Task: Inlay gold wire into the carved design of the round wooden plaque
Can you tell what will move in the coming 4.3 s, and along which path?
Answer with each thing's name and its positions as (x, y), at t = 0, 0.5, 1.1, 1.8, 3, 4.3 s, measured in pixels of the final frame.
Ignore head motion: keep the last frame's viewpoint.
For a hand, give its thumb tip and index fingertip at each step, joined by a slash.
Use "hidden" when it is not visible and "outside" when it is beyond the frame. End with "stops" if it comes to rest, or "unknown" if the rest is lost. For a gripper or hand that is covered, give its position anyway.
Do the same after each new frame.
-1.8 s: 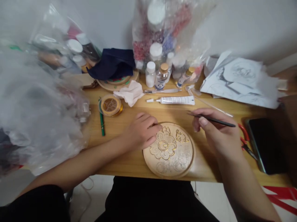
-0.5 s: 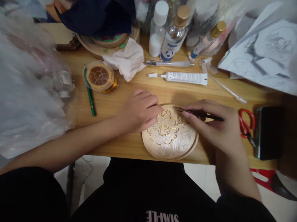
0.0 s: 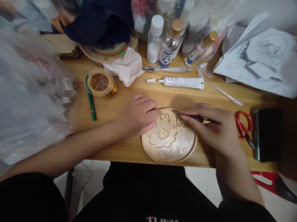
black tweezers: (197, 117) (199, 115) (207, 119) (203, 124) (209, 115) (182, 129)
left hand: (156, 114)/(156, 116) (156, 114)/(156, 116) (159, 116)/(161, 117) (165, 120)/(159, 126) (105, 178)/(109, 169) (161, 112)/(160, 112)
right hand: (183, 119)/(178, 115) (184, 115)/(181, 114) (186, 121)/(186, 118) (182, 128)/(181, 122) (186, 115)/(186, 113) (169, 125)/(166, 120)

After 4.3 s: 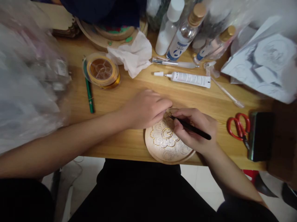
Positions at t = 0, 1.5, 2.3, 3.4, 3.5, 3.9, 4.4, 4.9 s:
black tweezers: (190, 127) (205, 124) (197, 122) (208, 125) (214, 123) (214, 110) (179, 105) (179, 105)
white glue tube: (190, 79) (190, 79) (190, 79) (190, 79) (190, 79) (190, 79) (190, 79) (198, 80)
left hand: (167, 108)/(165, 109) (168, 110)/(168, 107) (168, 110)/(169, 107) (172, 115)/(168, 113) (172, 115)/(170, 114) (167, 111)/(177, 106) (161, 98)/(168, 94) (184, 78)/(186, 77)
right hand: (175, 122)/(173, 117) (188, 119)/(187, 115) (183, 119)/(183, 113) (193, 119)/(191, 115) (197, 117)/(197, 113) (199, 109)/(202, 105) (202, 95)/(196, 91) (208, 83)/(200, 99)

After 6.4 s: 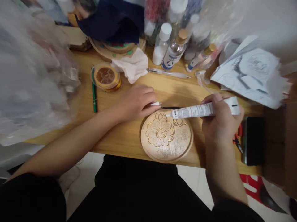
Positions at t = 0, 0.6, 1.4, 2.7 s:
right hand: (212, 94)/(209, 102) (202, 98)/(202, 105) (203, 99)/(205, 106) (204, 99)/(202, 107)

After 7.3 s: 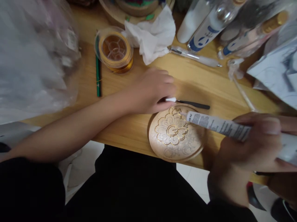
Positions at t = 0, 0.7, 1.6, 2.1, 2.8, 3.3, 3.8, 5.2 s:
black tweezers: (190, 104) (190, 104) (190, 104) (190, 104) (190, 104) (190, 104) (191, 103) (253, 114)
white glue tube: (239, 131) (211, 104) (224, 109) (222, 108) (221, 108) (211, 83) (181, 79) (184, 80)
small white glue cap: (171, 99) (185, 94) hidden hidden hidden hidden hidden hidden
left hand: (175, 103)/(163, 101) (192, 102)/(185, 102) unknown
right hand: (253, 114)/(234, 124) (270, 82)/(242, 98) unknown

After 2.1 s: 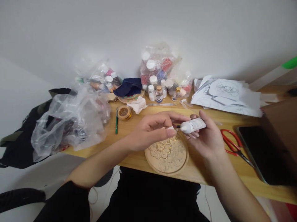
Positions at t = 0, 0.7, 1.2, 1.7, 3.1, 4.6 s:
black tweezers: (170, 127) (170, 127) (170, 127) (170, 127) (178, 122) (172, 144)
white glue tube: (193, 125) (193, 125) (181, 112) (166, 115) stops
small white glue cap: (170, 128) (164, 128) hidden hidden hidden hidden
left hand: (182, 131)/(165, 139) (171, 131)/(161, 134) unknown
right hand: (200, 108)/(196, 123) (208, 108)/(199, 120) (199, 106)/(184, 113) (174, 128)/(172, 128) (166, 122)/(166, 119) (163, 141)/(160, 134)

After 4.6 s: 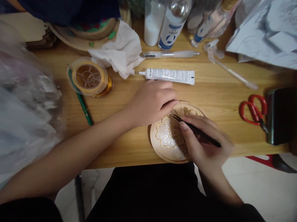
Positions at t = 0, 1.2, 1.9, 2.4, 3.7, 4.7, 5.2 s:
black tweezers: (197, 131) (201, 134) (218, 128) (207, 125) (194, 130) stops
left hand: (177, 100)/(172, 105) (176, 100)/(172, 103) (175, 100)/(172, 104) (176, 100)/(172, 104) (176, 100)/(171, 104) (175, 100)/(172, 104) (178, 102)/(179, 102)
right hand: (181, 127)/(181, 119) (184, 128)/(184, 121) (198, 121)/(202, 115) (191, 119)/(191, 113) (180, 126)/(179, 119) (180, 125)/(180, 118) (182, 124)/(179, 120)

